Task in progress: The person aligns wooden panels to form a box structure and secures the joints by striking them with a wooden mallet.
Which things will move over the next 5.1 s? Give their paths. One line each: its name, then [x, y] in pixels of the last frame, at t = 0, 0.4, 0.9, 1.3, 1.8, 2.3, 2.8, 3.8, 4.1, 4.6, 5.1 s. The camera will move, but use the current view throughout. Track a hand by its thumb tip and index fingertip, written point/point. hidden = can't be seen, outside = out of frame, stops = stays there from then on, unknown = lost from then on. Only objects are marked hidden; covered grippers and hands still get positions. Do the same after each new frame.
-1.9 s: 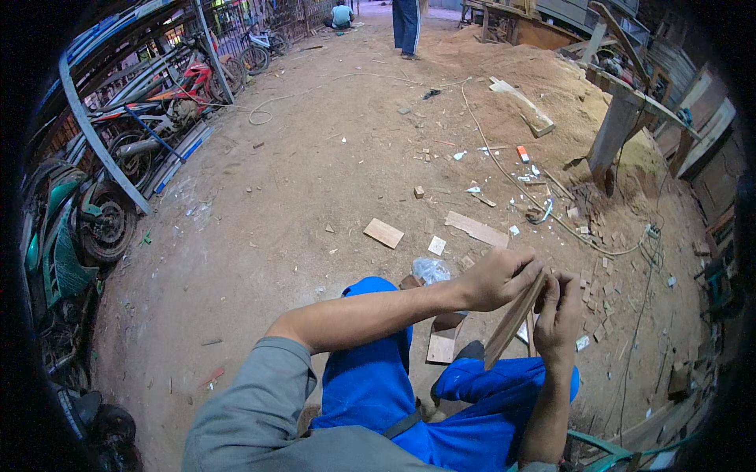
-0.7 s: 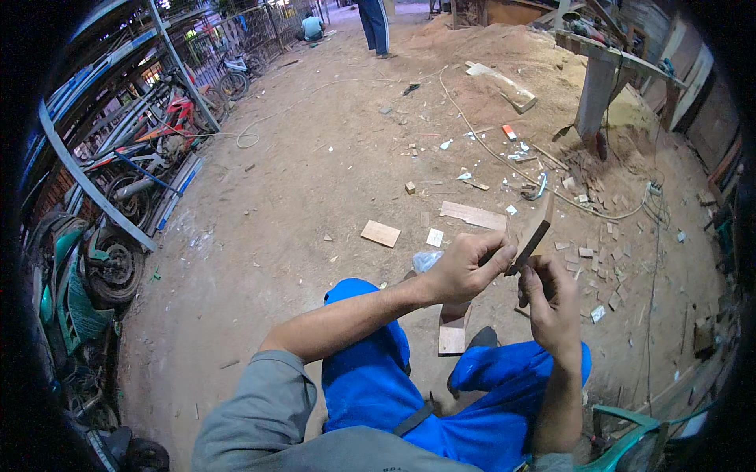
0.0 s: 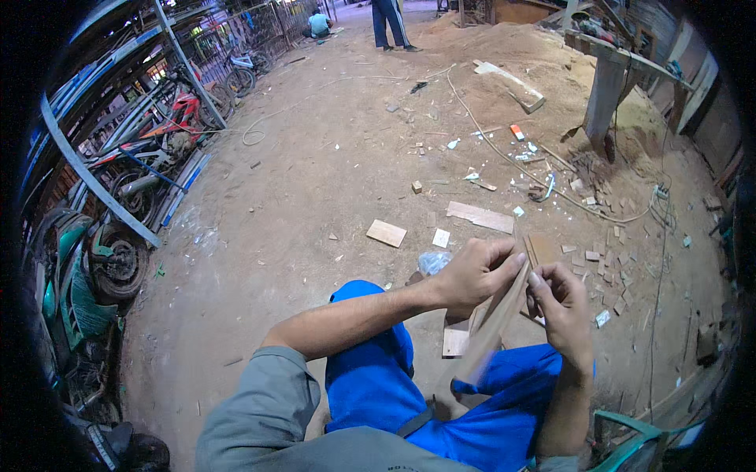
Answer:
small varnished brown wooden panel: [496, 321] [517, 333] [533, 236] [519, 327] [491, 299] [522, 223] [546, 192] [514, 310] [555, 200] [553, 202] [499, 296]
left hand: [525, 256]/[517, 271] [532, 255]/[521, 264] [522, 245]/[513, 257] [529, 245]/[520, 255] [524, 243]/[513, 253] [521, 235]/[511, 247] [526, 236]/[516, 249] [522, 235]/[513, 243] [521, 233]/[515, 241] [516, 230]/[511, 240] [517, 230]/[509, 236]
right hand: [539, 274]/[535, 275] [550, 274]/[545, 275] [541, 263]/[536, 262] [547, 262]/[544, 259] [541, 261]/[536, 263] [538, 255]/[534, 257] [541, 252]/[539, 256] [538, 251]/[533, 254] [535, 252]/[530, 253] [530, 245]/[523, 247] [533, 244]/[527, 251]

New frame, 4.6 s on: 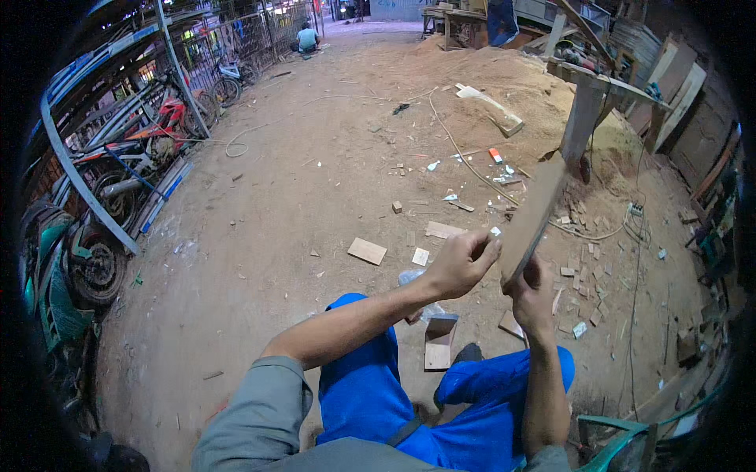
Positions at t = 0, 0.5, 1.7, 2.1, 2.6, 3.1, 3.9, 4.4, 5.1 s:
small varnished brown wooden panel: [532, 222] [484, 306] [482, 294] [476, 312] [478, 290] [488, 300] [486, 304] [502, 364] [489, 367]
left hand: [498, 247]/[493, 256] [499, 246]/[491, 252] [491, 260]/[488, 259] [486, 272]/[485, 263] [488, 267]/[489, 270] [491, 271]/[496, 271] [498, 283]/[490, 284] [529, 301]/[530, 293] [519, 314]/[514, 307]
right hand: [511, 259]/[504, 262] [513, 259]/[508, 265] [509, 266]/[509, 266] [507, 276]/[504, 277] [497, 283]/[498, 280] [507, 277]/[507, 277] [511, 290]/[509, 299] [546, 305]/[542, 306] [536, 324]/[531, 325]

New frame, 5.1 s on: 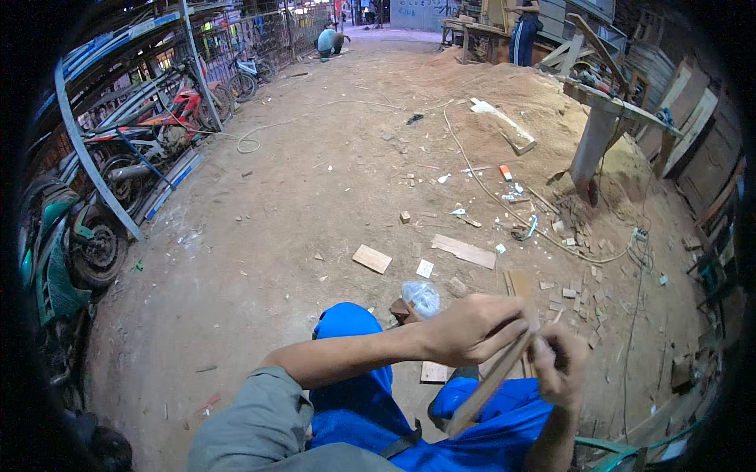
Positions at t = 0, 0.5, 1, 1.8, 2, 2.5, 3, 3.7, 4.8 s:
small varnished brown wooden panel: [491, 380] [508, 313] [528, 278] [537, 247] [529, 266] [493, 350] [509, 344] [510, 344] [551, 289]
left hand: [524, 329]/[520, 323] [503, 285]/[498, 292] [517, 291]/[510, 295] [522, 295]/[516, 301] [522, 299]/[522, 300] [521, 310]/[521, 304] [528, 308]/[524, 314] [518, 319]/[522, 312] [521, 334]/[507, 314]
right hand: [540, 341]/[535, 341] [519, 293]/[514, 303] [531, 299]/[527, 313] [535, 304]/[531, 313] [537, 305]/[532, 316] [536, 308]/[529, 315] [536, 326]/[534, 331] [533, 339]/[540, 326] [537, 352]/[546, 337]

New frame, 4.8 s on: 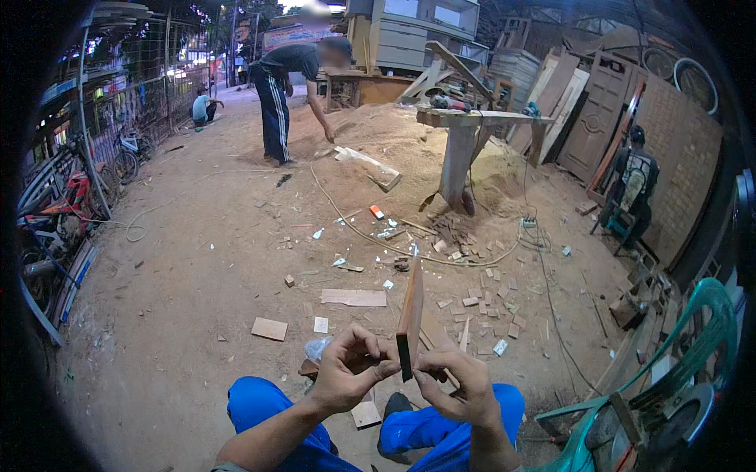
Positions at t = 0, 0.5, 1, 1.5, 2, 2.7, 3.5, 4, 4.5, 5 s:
small varnished brown wooden panel: [410, 319] [387, 404] [400, 332] [366, 312] [373, 371] [438, 321] [372, 322] [347, 288] [337, 314] [323, 287]
left hand: [397, 366]/[375, 353] [392, 344]/[378, 336] [385, 344]/[373, 339] [383, 339]/[378, 334] [384, 334]/[374, 338] [421, 321]/[403, 316] [383, 309]/[362, 311] [379, 314]/[364, 313] [361, 300]/[350, 300] [349, 305]/[350, 296]
right hand: [419, 376]/[421, 361] [413, 354]/[415, 346] [406, 347]/[408, 342] [405, 340]/[406, 337] [404, 340]/[406, 339] [441, 332]/[444, 327] [406, 317]/[406, 314] [389, 312]/[392, 308] [382, 305]/[386, 304] [375, 306]/[382, 308]

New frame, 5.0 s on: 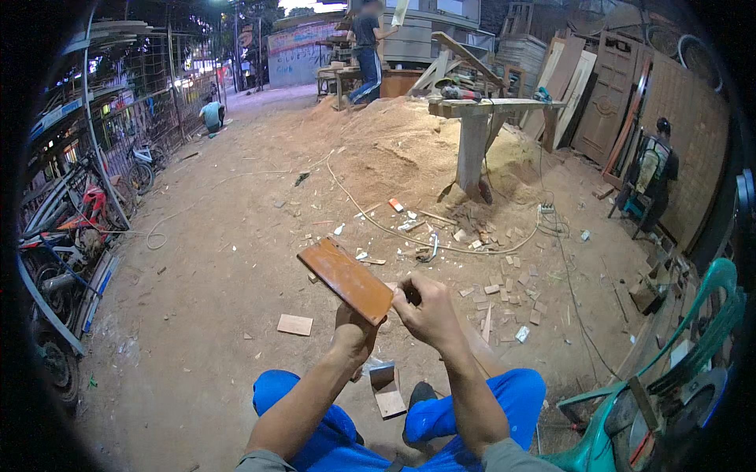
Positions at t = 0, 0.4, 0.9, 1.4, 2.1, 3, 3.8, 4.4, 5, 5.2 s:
small varnished brown wooden panel: [346, 280] [368, 295] [411, 345] [439, 323] [403, 262] [401, 363] [376, 242] [393, 273] [354, 306] [391, 385]
left hand: [371, 296]/[372, 287] [382, 315]/[387, 311] [409, 316]/[404, 310] [443, 271]/[431, 258] [406, 290]/[394, 287] [389, 299]/[375, 295] [387, 276]/[375, 276] [388, 278]/[377, 276] [352, 328]/[350, 323] [312, 355]/[304, 352]
right hand: [397, 295]/[403, 297] [392, 316]/[399, 317] [424, 325]/[426, 328] [463, 263]/[464, 276] [422, 304]/[425, 313] [410, 304]/[415, 311] [406, 277]/[412, 293] [405, 294]/[409, 304] [377, 330]/[375, 336] [391, 349]/[390, 355]

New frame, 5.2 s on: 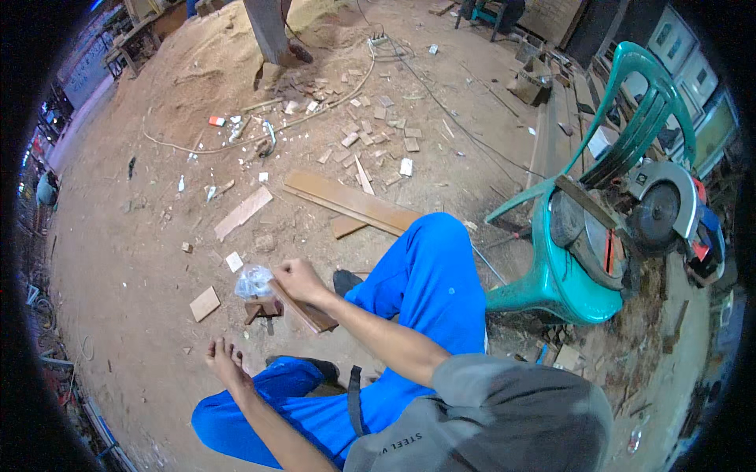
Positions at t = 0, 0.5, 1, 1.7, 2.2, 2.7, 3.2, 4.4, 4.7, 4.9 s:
small varnished brown wooden panel: [304, 307] [308, 255] [295, 269] [295, 269] [298, 259] [310, 253] [347, 230] [365, 249] [355, 249] [360, 241]
L-shaped wooden box assembly: [305, 303] [305, 303] [305, 303] [305, 303] [305, 303] [305, 303] [305, 303] [309, 296] [299, 294] [296, 278]
left hand: [220, 333]/[215, 334] [232, 323]/[228, 322] [272, 311]/[271, 307] [273, 318]/[268, 313] [277, 314]/[276, 308] [281, 318]/[284, 311] [317, 323]/[309, 312] [327, 320]/[318, 298] [322, 323]/[315, 301] [320, 307]/[315, 285]
right hand: [276, 271]/[282, 276] [314, 262]/[317, 272] [294, 302]/[294, 301] [363, 274]/[367, 272] [331, 276]/[326, 261] [318, 266]/[311, 248] [347, 257]/[340, 220] [359, 265]/[355, 249] [355, 261]/[352, 253] [366, 249]/[363, 241]

